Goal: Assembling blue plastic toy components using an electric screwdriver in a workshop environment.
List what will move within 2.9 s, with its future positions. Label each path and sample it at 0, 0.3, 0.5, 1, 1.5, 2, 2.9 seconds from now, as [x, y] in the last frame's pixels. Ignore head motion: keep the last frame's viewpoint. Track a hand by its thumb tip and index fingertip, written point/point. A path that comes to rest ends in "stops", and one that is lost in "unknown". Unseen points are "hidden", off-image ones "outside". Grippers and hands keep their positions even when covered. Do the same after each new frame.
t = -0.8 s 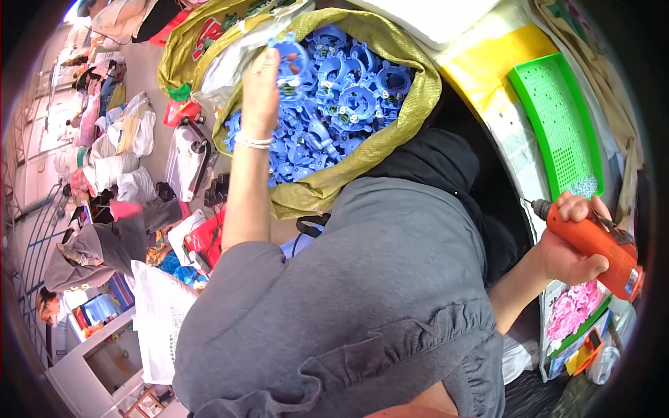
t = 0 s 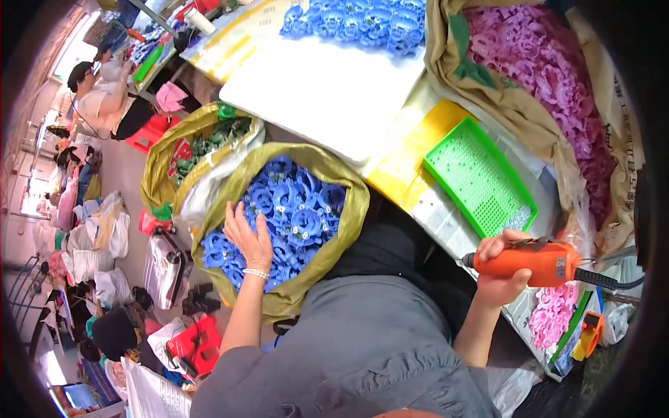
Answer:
orange electric screwdriver: [528, 262] [530, 264] [531, 266] [532, 269] [533, 272] [534, 270] [541, 266]
white foam board with blue toy parts: [329, 75] [329, 75] [329, 75] [327, 57] [319, 39] [307, 37] [301, 40]
left hand: [261, 214]/[240, 202] [314, 168]/[308, 153] [368, 155]/[354, 126] [358, 145]/[355, 120] [290, 113]/[296, 100] [245, 105]/[255, 93] [372, 68]/[373, 63]

